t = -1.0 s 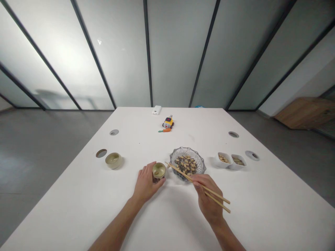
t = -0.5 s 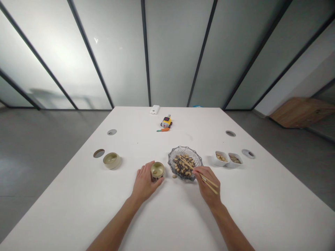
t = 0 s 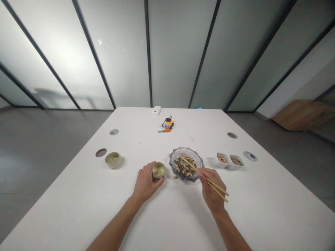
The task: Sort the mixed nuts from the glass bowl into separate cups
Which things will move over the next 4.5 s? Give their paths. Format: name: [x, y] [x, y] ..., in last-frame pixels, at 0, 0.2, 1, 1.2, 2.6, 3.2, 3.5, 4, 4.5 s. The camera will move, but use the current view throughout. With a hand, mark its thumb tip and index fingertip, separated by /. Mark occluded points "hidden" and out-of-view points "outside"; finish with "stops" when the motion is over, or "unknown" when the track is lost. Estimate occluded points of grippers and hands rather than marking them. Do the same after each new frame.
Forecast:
pair of wooden chopsticks: [203, 177] [202, 176] [197, 191] [197, 212] [185, 217] [186, 214] [178, 201] [177, 201] [182, 203]
right hand: [200, 173]/[197, 172] [198, 173]/[196, 172] [195, 190]/[191, 189] [196, 218]/[192, 213] [185, 224]/[182, 219] [185, 218]/[182, 214] [174, 199]/[170, 197] [174, 202]/[170, 199] [178, 199]/[174, 196]

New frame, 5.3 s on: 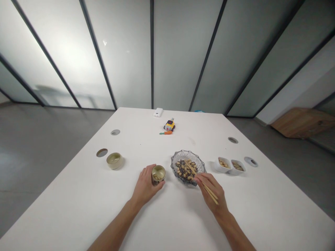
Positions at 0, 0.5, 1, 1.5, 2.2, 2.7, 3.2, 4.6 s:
pair of wooden chopsticks: [202, 182] [201, 196] [202, 181] [202, 183] [202, 183] [205, 183] [200, 182] [201, 177]
right hand: [197, 180]/[194, 178] [197, 189]/[192, 189] [197, 179]/[193, 175] [197, 180]/[193, 177] [196, 180]/[193, 177] [199, 179]/[196, 176] [195, 181]/[193, 178] [196, 175]/[193, 176]

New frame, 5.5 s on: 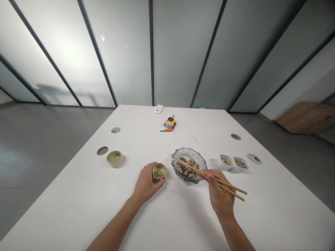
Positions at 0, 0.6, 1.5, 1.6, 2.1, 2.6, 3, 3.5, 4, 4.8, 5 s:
pair of wooden chopsticks: [208, 176] [189, 203] [168, 182] [168, 182] [169, 185] [170, 188] [179, 202] [188, 210] [215, 194] [214, 184] [217, 184]
left hand: [161, 179]/[158, 165] [156, 175]/[152, 163] [155, 177]/[151, 163] [156, 177]/[150, 163] [156, 177]/[150, 163] [156, 177]/[150, 163] [156, 177]/[150, 163] [157, 179]/[153, 164] [159, 181]/[157, 166] stops
right hand: [207, 174]/[202, 175] [184, 198]/[180, 195] [167, 183]/[163, 179] [167, 182]/[163, 179] [167, 186]/[163, 183] [166, 188]/[164, 188] [175, 199]/[170, 196] [187, 217]/[180, 213] [204, 189]/[200, 187] [207, 179]/[204, 179] [211, 178]/[207, 178]

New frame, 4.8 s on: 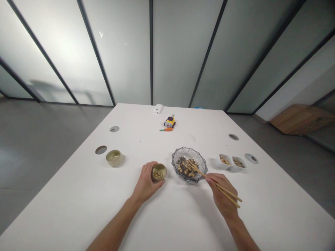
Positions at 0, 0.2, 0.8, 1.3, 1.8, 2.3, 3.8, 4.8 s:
pair of wooden chopsticks: [215, 183] [218, 184] [216, 184] [212, 182] [212, 183] [213, 183] [207, 184] [206, 184]
right hand: [208, 178]/[205, 178] [212, 177]/[208, 177] [209, 179]/[206, 179] [207, 178]/[203, 178] [205, 179]/[202, 179] [206, 179]/[203, 179] [200, 180]/[198, 179] [200, 181]/[198, 178]

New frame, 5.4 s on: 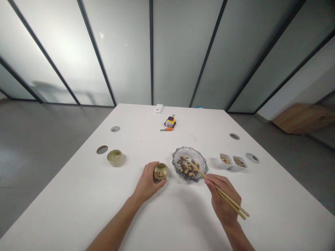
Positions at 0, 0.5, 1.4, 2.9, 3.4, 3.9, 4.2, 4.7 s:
pair of wooden chopsticks: [216, 188] [207, 186] [208, 184] [210, 187] [209, 176] [204, 174] [203, 180] [206, 181]
right hand: [205, 180]/[203, 181] [201, 182]/[199, 181] [201, 181]/[200, 182] [201, 183]/[199, 183] [203, 169]/[203, 171] [198, 169]/[198, 171] [196, 176]/[198, 179] [200, 176]/[201, 180]

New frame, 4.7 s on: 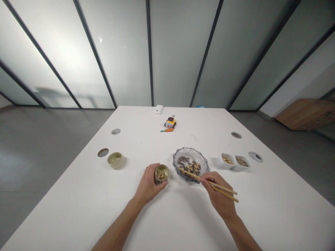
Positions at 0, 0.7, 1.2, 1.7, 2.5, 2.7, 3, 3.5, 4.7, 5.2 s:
pair of wooden chopsticks: [207, 182] [213, 182] [212, 188] [209, 189] [210, 187] [210, 186] [209, 185] [206, 184] [214, 178] [213, 172]
right hand: [200, 177]/[202, 182] [210, 177]/[209, 180] [204, 182]/[205, 185] [201, 182]/[201, 185] [201, 180]/[201, 183] [202, 180]/[201, 183] [202, 181]/[202, 183] [200, 181]/[198, 182] [208, 172]/[206, 176] [209, 164]/[207, 167]

